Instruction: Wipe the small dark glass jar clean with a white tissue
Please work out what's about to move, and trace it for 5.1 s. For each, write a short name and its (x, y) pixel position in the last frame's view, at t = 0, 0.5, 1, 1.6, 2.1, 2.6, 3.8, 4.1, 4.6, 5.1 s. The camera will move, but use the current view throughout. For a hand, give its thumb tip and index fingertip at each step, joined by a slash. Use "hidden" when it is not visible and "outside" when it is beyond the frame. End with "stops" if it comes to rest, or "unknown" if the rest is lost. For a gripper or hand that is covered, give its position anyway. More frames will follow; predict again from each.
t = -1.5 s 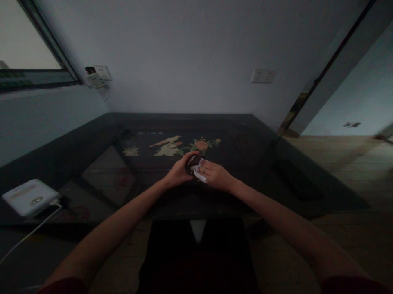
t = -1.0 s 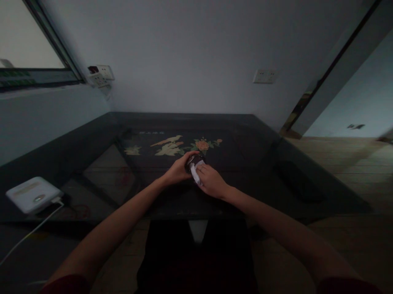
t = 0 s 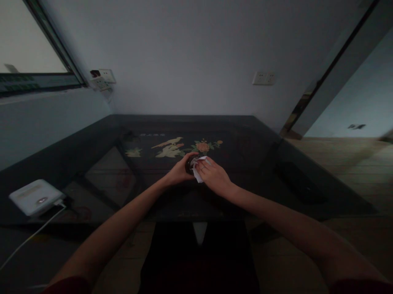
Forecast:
right hand: (201, 172)/(194, 166) (195, 179)/(192, 172) (187, 173)/(187, 163) (202, 177)/(200, 178) (196, 170)/(194, 169) (191, 177)/(190, 171) (190, 183)/(196, 164) (193, 186)/(192, 168) (193, 186)/(196, 178) (196, 181)/(198, 170)

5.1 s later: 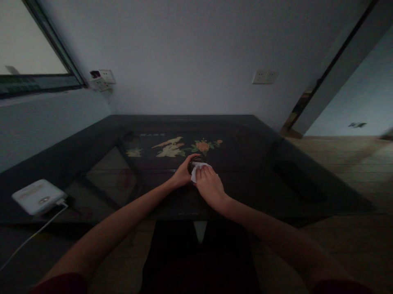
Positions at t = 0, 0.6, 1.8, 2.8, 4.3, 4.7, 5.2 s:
left hand: (201, 179)/(199, 156) (201, 180)/(198, 157) (200, 178)/(198, 156) (196, 169)/(198, 154) (201, 180)/(200, 157) (200, 178)/(200, 158) (198, 173)/(199, 155)

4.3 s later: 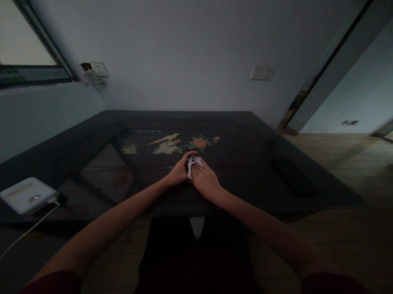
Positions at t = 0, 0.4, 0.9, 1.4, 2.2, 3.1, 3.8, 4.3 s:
small dark glass jar: (193, 163) (194, 164) (193, 160) (192, 159) (190, 158) (191, 160) (190, 157) (188, 156)
white tissue: (193, 165) (195, 166) (192, 165) (192, 163) (190, 161) (190, 162) (192, 160) (211, 151)
left hand: (198, 177)/(197, 154) (198, 175)/(198, 154) (196, 170)/(196, 152) (194, 168)/(192, 149) (191, 164)/(191, 148) (194, 170)/(192, 149) (195, 168)/(191, 148) (194, 167)/(188, 144)
right hand: (191, 176)/(190, 166) (191, 177)/(191, 167) (192, 174)/(193, 162) (188, 176)/(186, 164) (180, 169)/(186, 167) (181, 182)/(186, 162) (194, 167)/(187, 164) (212, 148)/(210, 144)

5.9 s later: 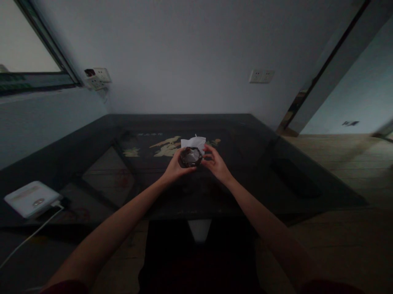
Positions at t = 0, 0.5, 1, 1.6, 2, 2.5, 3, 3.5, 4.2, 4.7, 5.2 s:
small dark glass jar: (191, 158) (196, 159) (206, 152) (211, 148) (211, 150) (204, 154) (210, 150) (203, 155) (207, 155) (209, 153) (203, 157)
white tissue: (193, 145) (192, 145) (186, 151) (197, 148) (200, 149) (196, 145) (201, 149) (195, 152) (195, 154) (198, 156) (198, 147)
left hand: (196, 169)/(189, 149) (199, 173)/(191, 149) (186, 152)/(179, 138) (199, 156)/(197, 143) (205, 159)/(203, 143) (190, 150)/(201, 145) (198, 157)/(202, 144) (184, 146)/(202, 146) (188, 147)/(203, 147) (195, 153)/(205, 147) (191, 150)/(202, 148)
right hand: (201, 162)/(205, 146) (192, 170)/(199, 148) (207, 159)/(209, 144) (212, 153)/(215, 142) (210, 154)/(215, 143) (199, 163)/(206, 145) (205, 157)/(213, 142) (200, 166)/(205, 146) (200, 166)/(206, 145) (202, 161)/(209, 143) (199, 168)/(203, 147)

